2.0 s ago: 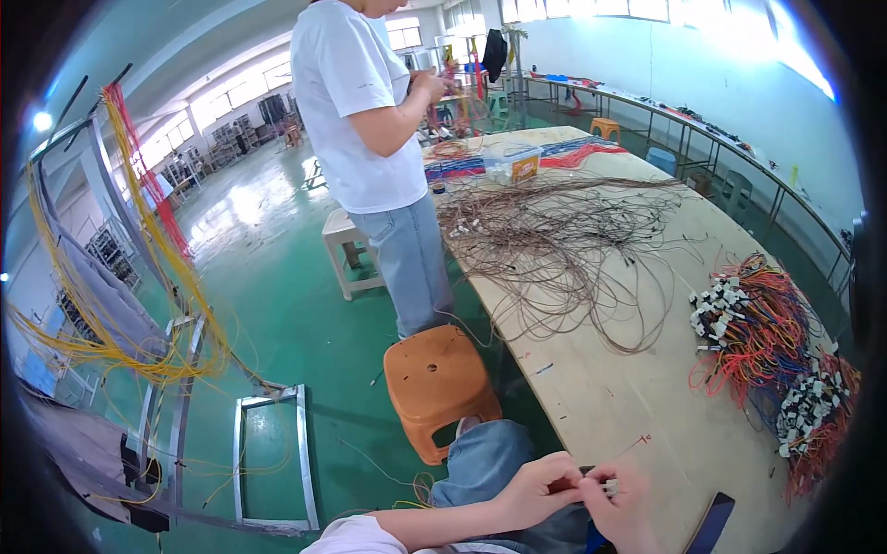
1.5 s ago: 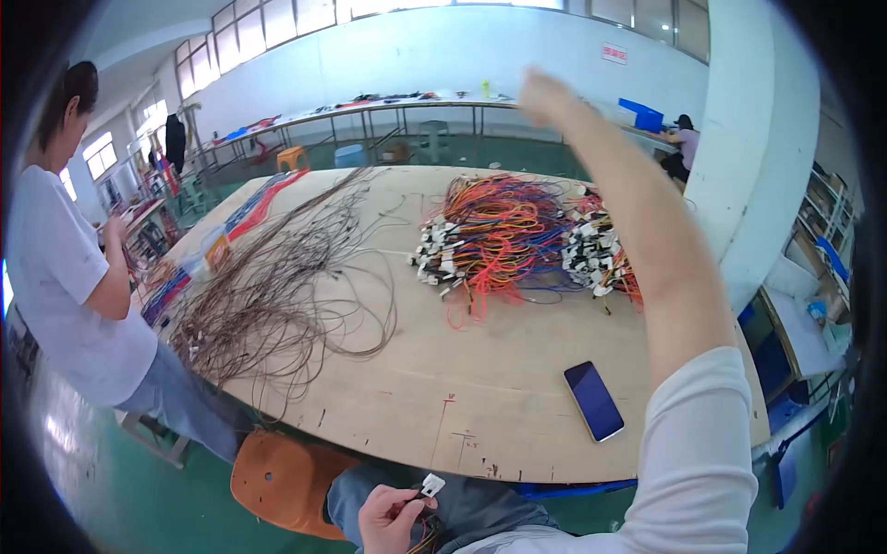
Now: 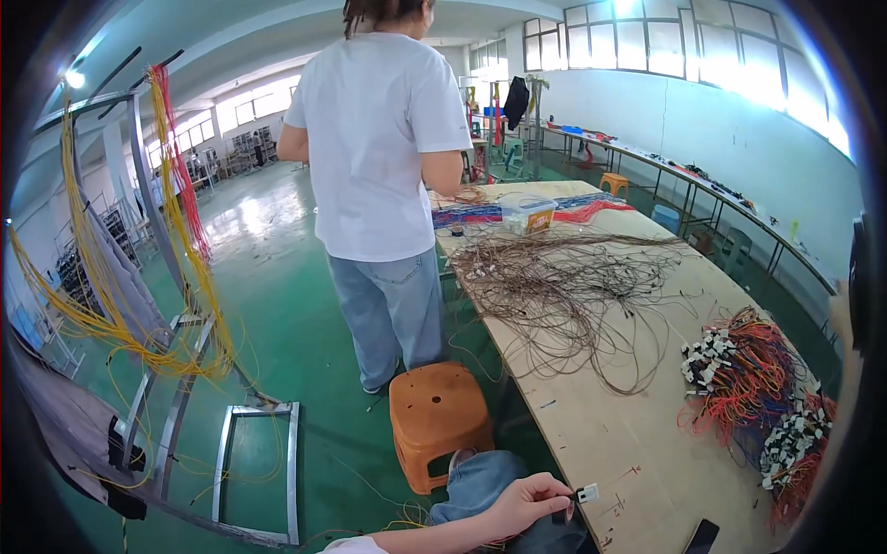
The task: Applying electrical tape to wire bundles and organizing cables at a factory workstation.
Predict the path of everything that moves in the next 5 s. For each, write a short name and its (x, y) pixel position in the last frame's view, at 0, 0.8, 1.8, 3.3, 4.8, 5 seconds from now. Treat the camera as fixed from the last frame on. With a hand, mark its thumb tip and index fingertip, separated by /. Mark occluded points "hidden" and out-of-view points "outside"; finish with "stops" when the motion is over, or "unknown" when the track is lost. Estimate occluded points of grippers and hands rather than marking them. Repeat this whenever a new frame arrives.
black electrical tape roll: (561, 512) (559, 474) (565, 472) (571, 501) (546, 511) (564, 502)
wire harness with white connector: (572, 499) (582, 480) (586, 484) (597, 477) (588, 488) (570, 484)
left hand: (564, 503)/(572, 499) (566, 484)/(566, 477) (573, 497)/(578, 468) (569, 484)/(575, 472) (543, 475)/(567, 487) (562, 503)/(562, 492)
right hand: (849, 306)/(848, 316) (571, 480)/(581, 472) (579, 476)/(586, 472) (597, 469)/(603, 475) (593, 482)/(599, 482) (592, 468)/(597, 468)

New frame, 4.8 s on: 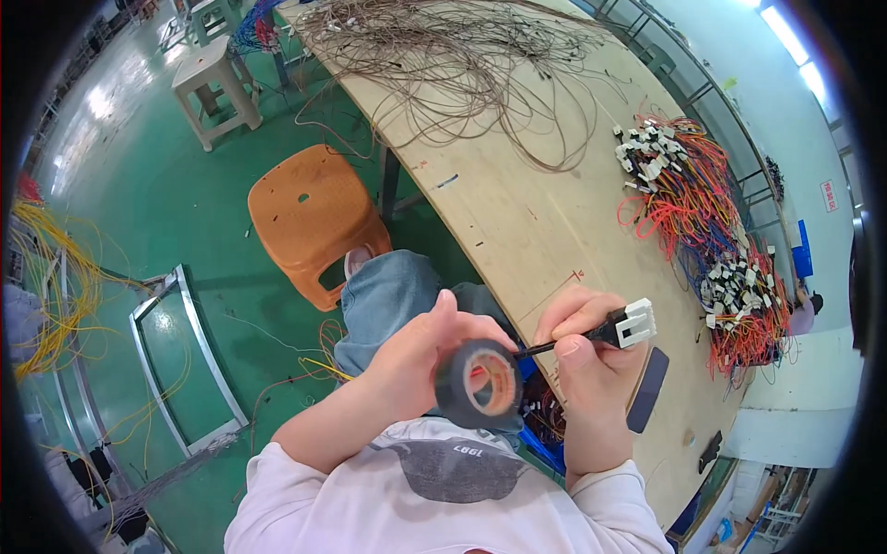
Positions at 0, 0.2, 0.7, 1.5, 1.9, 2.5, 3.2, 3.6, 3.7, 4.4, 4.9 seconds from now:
black electrical tape roll: (480, 385) (503, 360) (488, 265) (444, 292) (423, 305) (498, 322) (513, 353) (507, 308) (502, 298) (507, 309) (504, 352)
wire harness with white connector: (543, 348) (508, 331) (287, 409) (281, 421) (488, 347) (543, 353) (535, 339) (522, 339) (533, 331) (520, 345) (528, 354)
left hand: (462, 323)/(503, 336) (501, 364)/(495, 339) (528, 297)/(488, 248) (561, 323)/(533, 299) (445, 321)/(461, 302) (522, 372)/(501, 293) (512, 356)/(497, 346) (524, 348)/(498, 295) (515, 328)/(509, 297) (531, 350)/(510, 278) (508, 379)/(496, 335)
right hand: (553, 341)/(560, 339) (542, 307)/(550, 307) (522, 264)/(527, 261) (570, 261)/(583, 284) (523, 333)/(539, 339) (558, 344)/(572, 339) (538, 339)/(546, 319) (519, 333)/(527, 332) (523, 329)/(528, 329) (546, 335)/(550, 343) (552, 339)/(558, 347)

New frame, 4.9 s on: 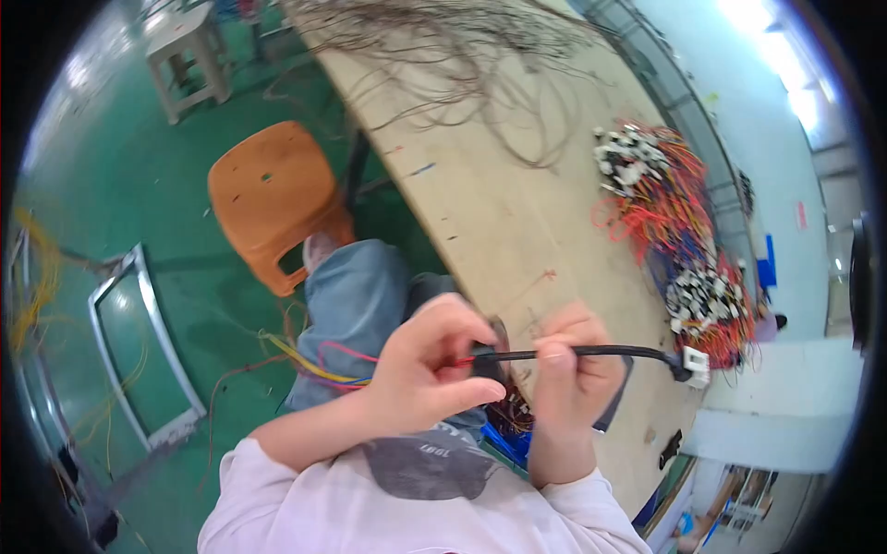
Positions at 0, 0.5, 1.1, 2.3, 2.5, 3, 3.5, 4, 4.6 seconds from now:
black electrical tape roll: (491, 353) (443, 301) (484, 324) (478, 402) (495, 318) (478, 393) (436, 340) hidden hidden
wire harness with white connector: (516, 356) (510, 351) (524, 357) (530, 338) (539, 337) (537, 337) (418, 277) (336, 343) (315, 392)
left hand: (494, 381)/(483, 335) (448, 305)/(470, 293) (501, 364)/(487, 298) (456, 403)/(467, 337) (501, 364)/(478, 290) (421, 332)/(491, 321) (413, 310)/(413, 311) (345, 389)/(332, 395) (313, 300)/(314, 278)
right hand: (541, 341)/(545, 350) (543, 349)/(546, 355) (562, 350)/(558, 358) (584, 307)/(580, 322) (601, 318)/(589, 333) (606, 295)/(595, 300) (414, 347)/(431, 311) (363, 414)/(370, 412) (342, 353)/(353, 356)

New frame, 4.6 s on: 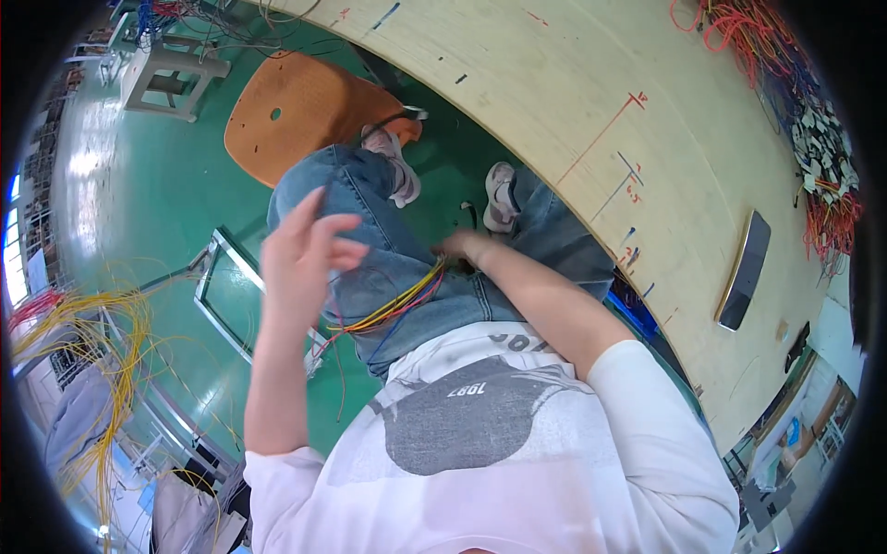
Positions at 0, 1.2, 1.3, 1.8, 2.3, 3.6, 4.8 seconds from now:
black electrical tape roll: hidden (491, 244) (446, 245) (309, 298) (370, 287) (441, 329) (445, 315)
wire harness with white connector: (409, 298) (429, 282) (423, 285) (307, 363) (349, 376) (349, 334) (374, 337)
left hand: (329, 226)/(330, 198) (418, 268)/(418, 261) (415, 286)/(416, 277) (298, 360)/(297, 348) (278, 374)/(275, 362) (288, 319)/(307, 307) (251, 287)/(351, 264)
right hand: (426, 249)/(442, 247) (470, 251)/(471, 239) (434, 262)/(433, 247) (312, 329)/(305, 296) (389, 317)/(393, 273) (413, 338)/(415, 328) (428, 337)/(424, 325)

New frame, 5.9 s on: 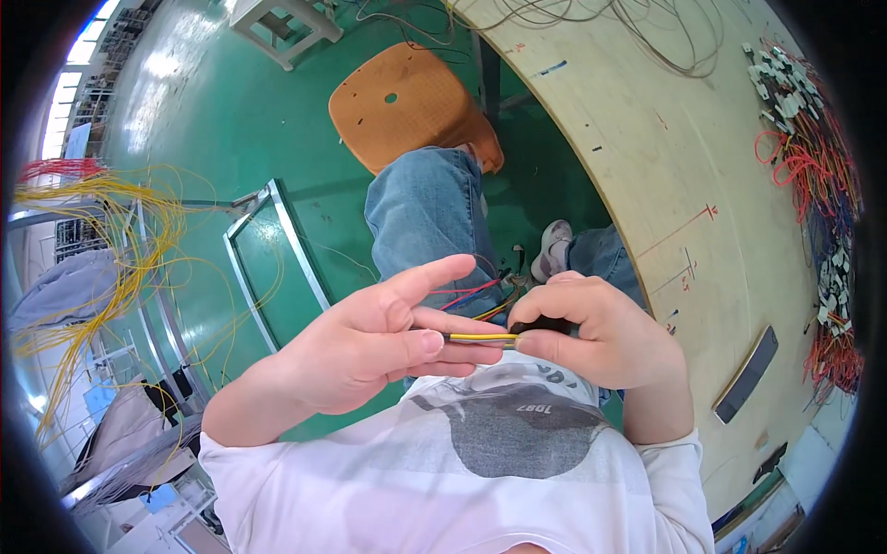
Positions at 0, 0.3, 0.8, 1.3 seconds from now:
left hand: (446, 338)/(469, 268) (442, 336)/(462, 264) (437, 344)/(464, 268) (478, 349)/(486, 332)
right hand: (531, 355)/(524, 339) (534, 354)/(525, 340) (525, 344)/(526, 338) (509, 342)/(511, 335)

